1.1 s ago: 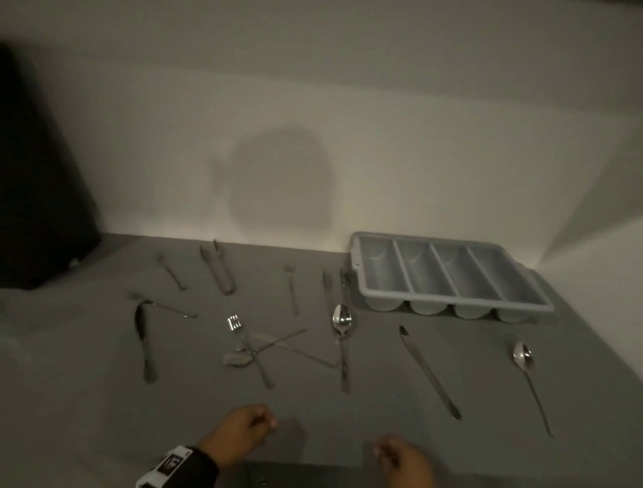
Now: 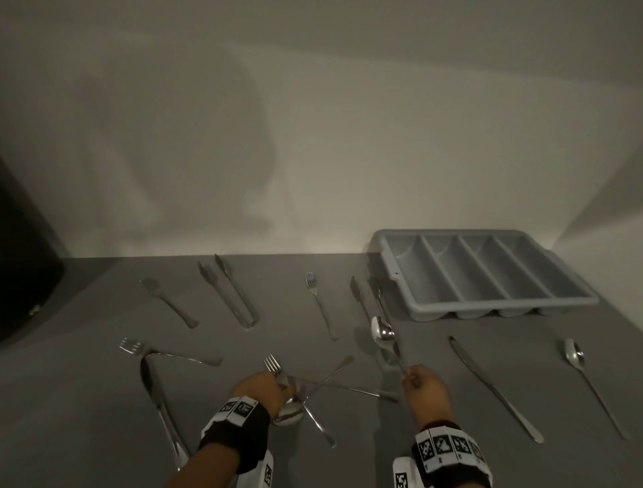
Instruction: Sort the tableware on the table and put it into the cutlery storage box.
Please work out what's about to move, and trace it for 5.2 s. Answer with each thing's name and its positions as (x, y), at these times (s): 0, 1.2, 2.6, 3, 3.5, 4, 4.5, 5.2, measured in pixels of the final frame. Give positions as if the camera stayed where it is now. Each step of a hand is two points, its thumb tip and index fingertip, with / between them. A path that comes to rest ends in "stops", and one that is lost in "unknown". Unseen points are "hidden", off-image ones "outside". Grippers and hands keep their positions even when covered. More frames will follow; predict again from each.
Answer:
metal spoon: (309, 395) (338, 323) (408, 275) stops
metal spoon: (393, 349) (459, 303) (491, 285) (410, 266) (408, 268) (409, 278) stops
metal table knife: (344, 387) (344, 387) (344, 387) (344, 387) (344, 387) (340, 391) (312, 393) (310, 343)
metal tongs: (370, 307) (370, 307) (370, 307) (370, 307) (370, 307) (370, 307) (382, 306) (421, 272)
left hand: (300, 383)/(287, 400) (321, 296)/(329, 299) (428, 278)/(426, 278) (395, 292)/(401, 288) (346, 356)/(354, 347) (373, 376)/(368, 379) (353, 394)/(340, 397) (339, 355)/(338, 349)
right hand: (406, 378)/(404, 380) (471, 329)/(472, 330) (518, 305)/(518, 300) (421, 276)/(415, 275) (414, 292)/(408, 291) (399, 345)/(389, 325) (385, 341)/(390, 321) (435, 300)/(435, 297)

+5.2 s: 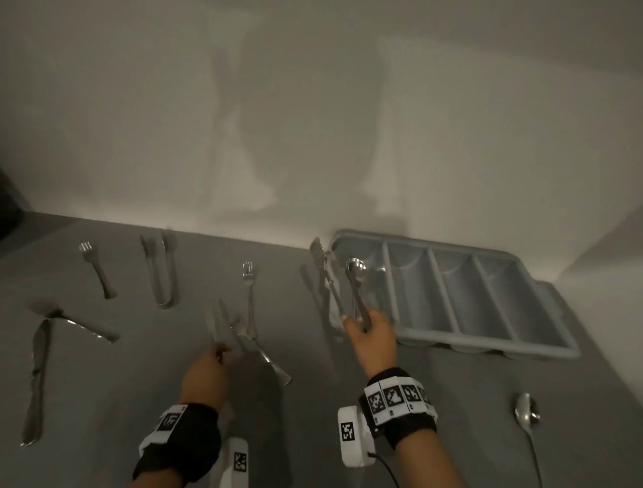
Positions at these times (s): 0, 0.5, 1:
metal table knife: (218, 337) (311, 287) (392, 292)
metal tongs: (340, 282) (410, 283) (424, 288)
left hand: (226, 356)/(231, 350) (314, 320)/(314, 305) (388, 327)/(396, 319)
right hand: (343, 316)/(349, 313) (410, 298)/(421, 306) (425, 304)/(425, 292)

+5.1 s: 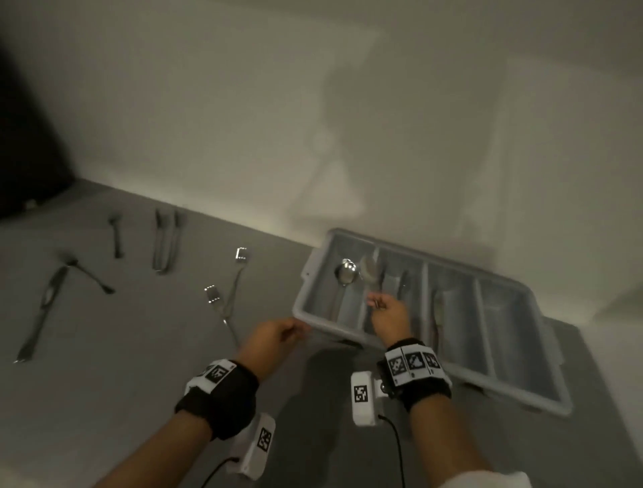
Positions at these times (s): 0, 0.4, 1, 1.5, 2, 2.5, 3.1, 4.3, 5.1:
metal spoon: (373, 283) (344, 279) (341, 286) stops
metal table knife: (42, 313) (42, 313) (24, 308) (47, 297) (45, 283) (259, 281) (461, 315) (451, 329) (451, 329)
metal fork: (223, 315) (223, 315) (223, 315) (217, 310) (254, 291) (423, 347) (567, 391) hidden hidden
left hand: (298, 334)/(313, 333) (190, 363)/(215, 356) (38, 355)/(38, 342) (60, 319)/(51, 323) (42, 306)/(46, 312) (241, 295)/(245, 303) (446, 337)/(454, 329) unknown
right hand: (378, 309)/(368, 296) (326, 294)/(328, 294) (248, 286)/(251, 274) (223, 322)/(234, 323) (248, 312)/(246, 315) (416, 369)/(413, 375) (571, 429)/(569, 417) unknown

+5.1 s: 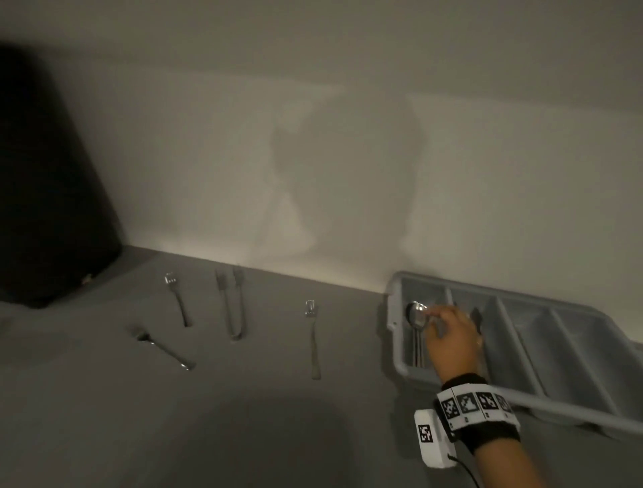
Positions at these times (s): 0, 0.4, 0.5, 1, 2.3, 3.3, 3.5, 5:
metal fork: (313, 338) hidden hidden hidden (473, 372) outside outside hidden
metal fork: (161, 347) (161, 347) (161, 347) (161, 347) (204, 316) (587, 385) (573, 383) (573, 383)

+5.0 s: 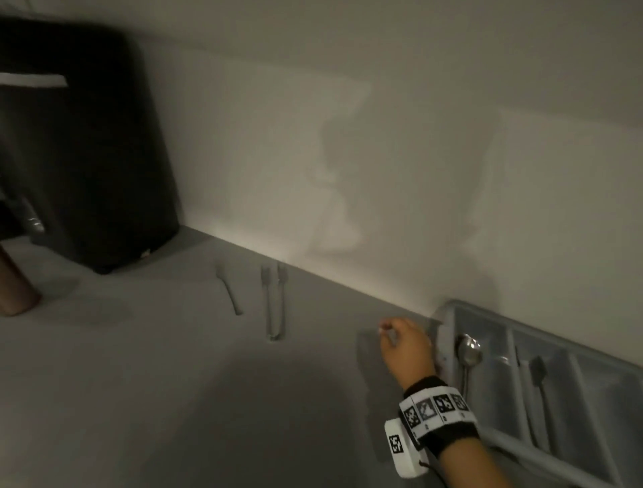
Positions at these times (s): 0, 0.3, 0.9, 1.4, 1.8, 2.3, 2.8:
metal tongs: (274, 302) (274, 302) (311, 310) (352, 318) (406, 342) (523, 414) (565, 400)
small metal fork: (228, 290) (228, 290) (228, 290) (227, 286) (259, 290) (298, 312) (445, 360)

